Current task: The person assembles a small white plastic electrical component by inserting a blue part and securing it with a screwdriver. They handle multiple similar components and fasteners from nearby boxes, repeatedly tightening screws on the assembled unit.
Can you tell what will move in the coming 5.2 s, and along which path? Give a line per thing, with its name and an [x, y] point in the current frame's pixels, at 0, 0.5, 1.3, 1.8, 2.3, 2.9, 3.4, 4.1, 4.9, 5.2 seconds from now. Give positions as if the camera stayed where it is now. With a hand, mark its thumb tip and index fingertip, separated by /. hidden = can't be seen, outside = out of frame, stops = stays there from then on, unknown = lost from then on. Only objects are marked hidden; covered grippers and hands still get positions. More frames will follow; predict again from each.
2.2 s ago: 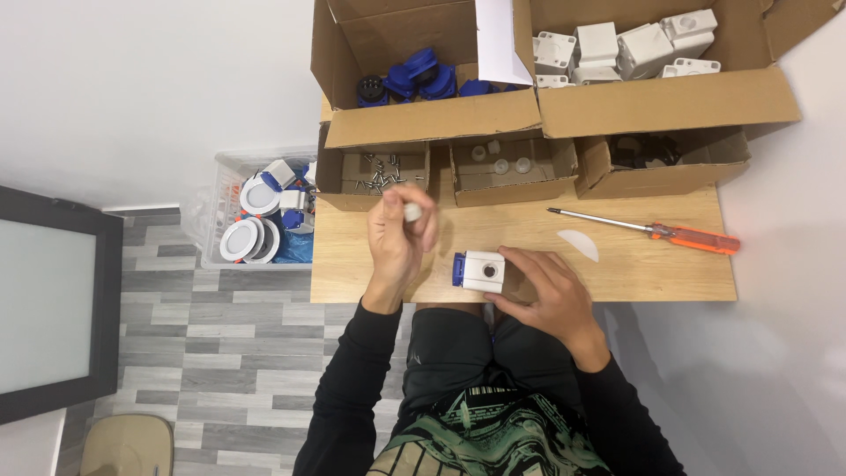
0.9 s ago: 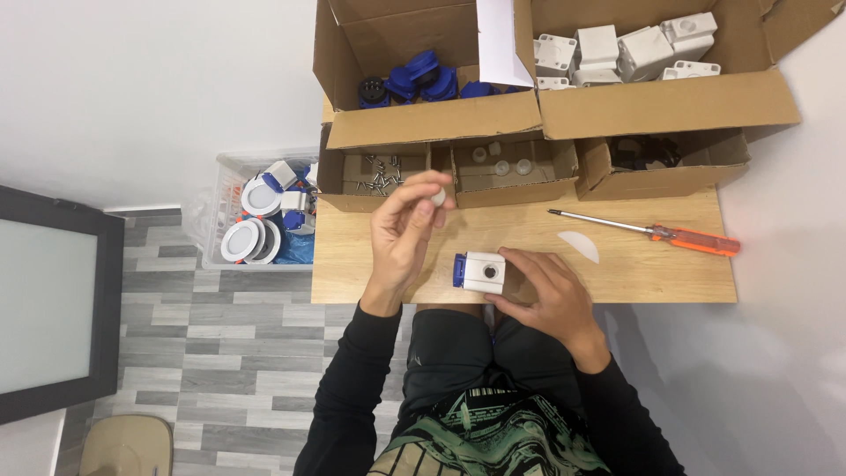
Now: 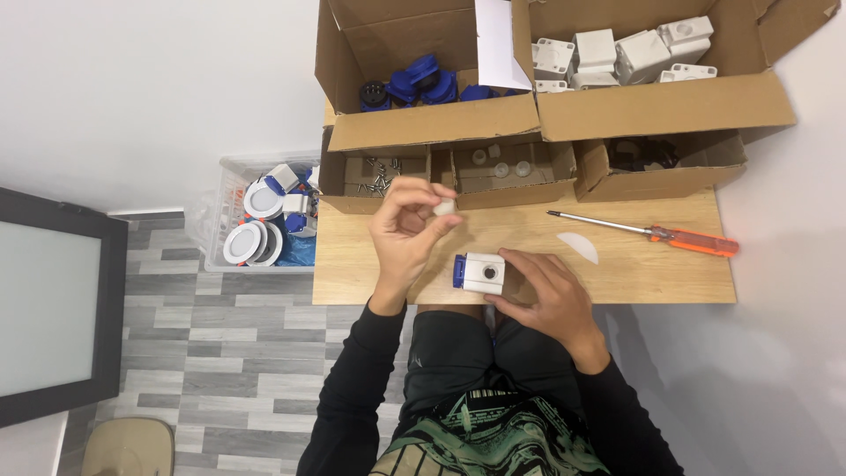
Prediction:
orange-handled screwdriver: [656, 234] [656, 234] [653, 236] [648, 258] [628, 301] [620, 299] [614, 300] stops
small white plastic cap: [444, 208] [477, 163] [474, 173] stops
left hand: [462, 217]/[441, 200] [469, 177]/[470, 172] [457, 292]/[493, 270] [490, 288]/[484, 244] [500, 277]/[485, 241] stops
right hand: [491, 296]/[500, 249] [491, 295]/[501, 249] [668, 263]/[675, 228] [677, 283]/[684, 266] [689, 314]/[682, 304] [676, 309]/[667, 303] [651, 322]/[660, 306] [650, 322]/[659, 309] [651, 306]/[643, 287] [650, 316]/[655, 300]

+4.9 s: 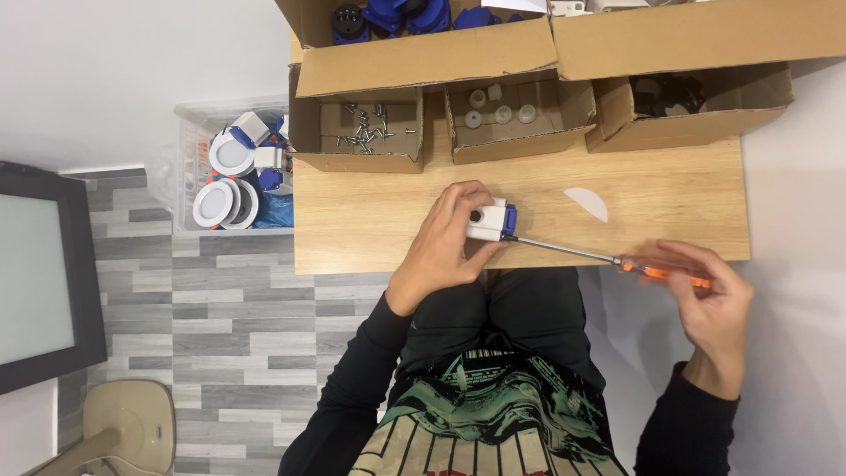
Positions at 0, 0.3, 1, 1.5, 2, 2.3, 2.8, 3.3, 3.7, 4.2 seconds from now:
right hand: [666, 267]/[659, 246] [663, 276]/[669, 259] [662, 286]/[681, 267] [667, 276]/[672, 266] [668, 273]/[669, 261] [663, 289]/[681, 268] [663, 289]/[681, 273] [669, 276]/[672, 265] [687, 263]/[670, 256] [664, 281]/[675, 263]

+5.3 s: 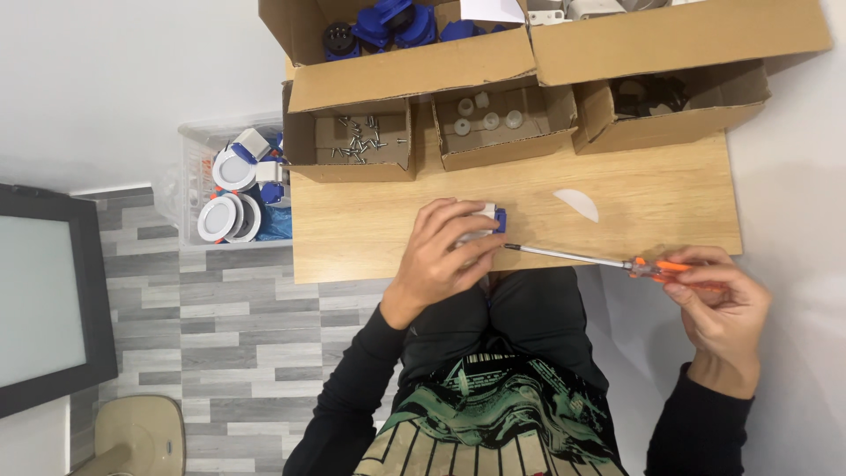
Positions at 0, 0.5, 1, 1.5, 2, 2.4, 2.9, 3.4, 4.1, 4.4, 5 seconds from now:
white and blue electrical socket: [481, 221] [475, 225] [477, 226] [481, 229] [480, 235] stops
orange-handled screwdriver: [634, 266] [663, 261] [668, 251] [652, 260] [629, 260] [622, 260] [616, 266] stops
small metal screw: [502, 241] [368, 135] hidden hidden hidden hidden hidden hidden hidden hidden hidden
left hand: [500, 244]/[500, 240] [368, 137]/[352, 151] [499, 257]/[483, 196] [492, 252]/[488, 225] [487, 257]/[498, 230] [488, 257]/[498, 232] [487, 256]/[496, 232] [489, 256]/[499, 232] [489, 255]/[499, 231] [490, 255]/[498, 231] [498, 262]/[499, 234]
right hand: [668, 286]/[682, 279] [703, 284]/[716, 272] [720, 270]/[734, 256] [712, 271]/[714, 261] [688, 271]/[689, 259] [684, 266]/[678, 256] [663, 271]/[657, 263] [660, 274]/[650, 256] [668, 265]/[645, 249] [652, 276]/[656, 262] [656, 270]/[648, 261]

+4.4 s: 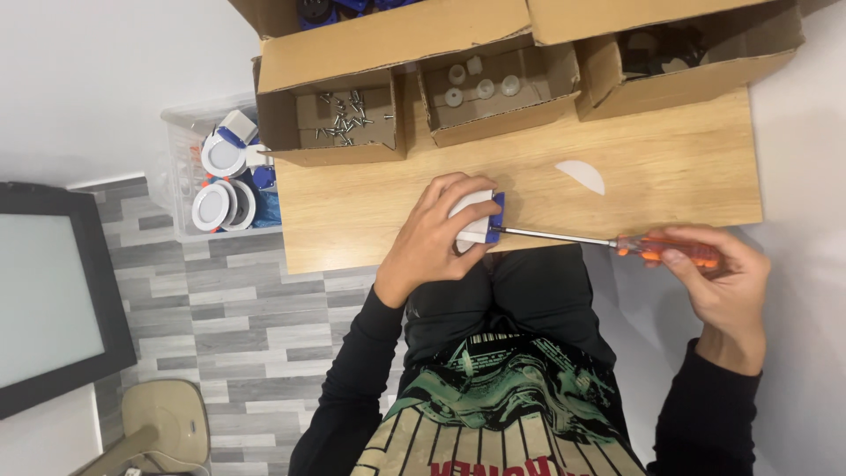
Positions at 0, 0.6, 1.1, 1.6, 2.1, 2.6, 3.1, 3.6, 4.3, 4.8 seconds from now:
orange-handled screwdriver: [623, 245] [620, 243] [618, 244] [620, 251] [624, 251] [629, 247] [631, 247] [634, 250] [657, 247] [663, 248]
left hand: [489, 237]/[496, 211] [497, 244]/[498, 215] [503, 254]/[499, 217] [490, 243]/[496, 219] [489, 235]/[496, 214] [490, 235]/[496, 214] [493, 238]/[496, 213] [490, 234]/[494, 214] [497, 225]/[493, 216] [364, 131]/[345, 140]
right hand: [664, 252]/[668, 236] [668, 245]/[660, 235] [664, 239]/[655, 239] [677, 247]/[655, 241] [676, 271]/[665, 239] [662, 268]/[672, 243] [666, 270]/[681, 253] [676, 265]/[681, 257] [698, 270]/[709, 264] [705, 276]/[713, 266]

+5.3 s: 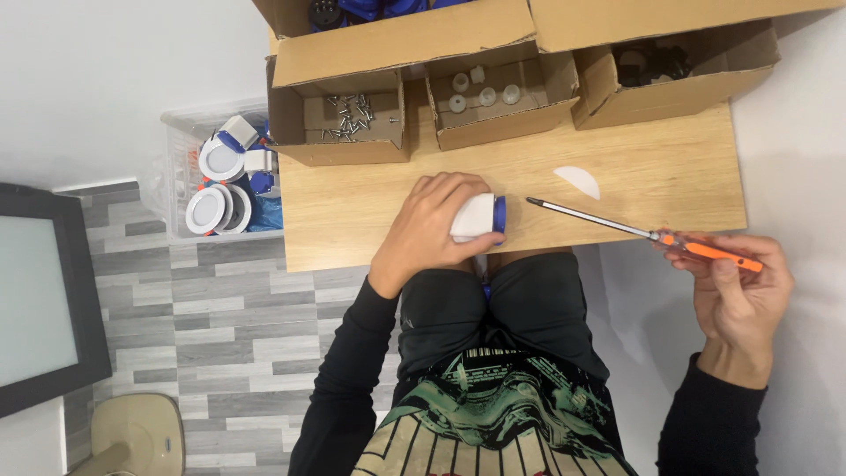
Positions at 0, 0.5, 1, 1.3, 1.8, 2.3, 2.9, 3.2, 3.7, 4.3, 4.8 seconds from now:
orange-handled screwdriver: [662, 238] [651, 248] [632, 246] [630, 243] [626, 242] [624, 248] [623, 245] [627, 244] stops
left hand: [501, 240]/[488, 194] [506, 228]/[498, 208] [502, 226]/[505, 212] stops
right hand: [722, 257]/[722, 244] [720, 262]/[713, 251] [697, 259]/[691, 246] [696, 247]/[682, 239] [667, 263]/[674, 242] [668, 248]/[663, 237] [663, 245]/[660, 236] [654, 263]/[674, 240] [660, 260]/[681, 242] [668, 255]/[682, 239] [668, 249]/[675, 236]

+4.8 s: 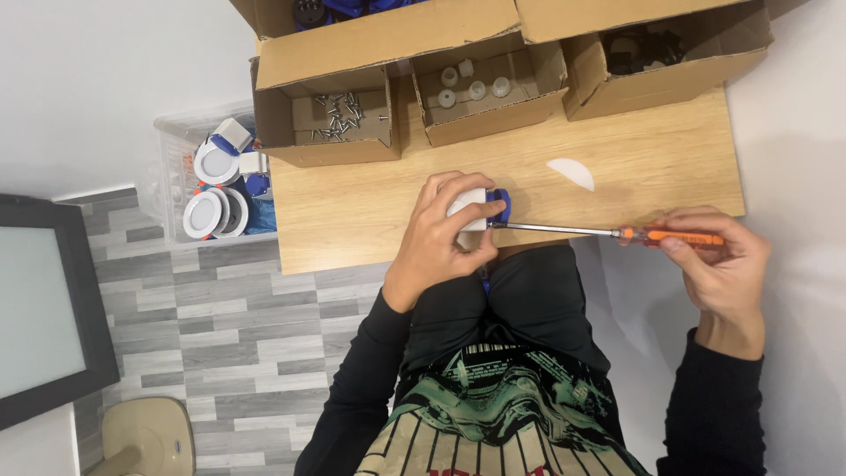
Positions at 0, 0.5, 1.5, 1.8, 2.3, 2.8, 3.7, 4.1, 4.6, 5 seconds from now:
orange-handled screwdriver: [625, 234] [624, 237] [628, 232] [630, 228] [635, 233] [647, 234] [669, 231] [670, 220] [657, 225] [645, 228]
small metal screw: hidden hidden [495, 224] [495, 224] [495, 224] [500, 219] [428, 166] hidden hidden hidden
left hand: [490, 225]/[500, 210] [489, 227]/[501, 208] [489, 225]/[501, 209] [489, 224]/[501, 208] [493, 222]/[502, 208] [503, 217]/[499, 211] [425, 180]/[414, 176] [408, 158]/[388, 156] [508, 235]/[492, 193] [505, 231]/[495, 207]
right hand: [664, 240]/[671, 227] [667, 229]/[669, 224] [670, 222]/[667, 216] [667, 242]/[683, 220] [677, 237]/[681, 226] [697, 248]/[703, 237] [724, 246]/[731, 234] [711, 249]/[728, 229] [724, 229]/[726, 217] [710, 231]/[710, 221]

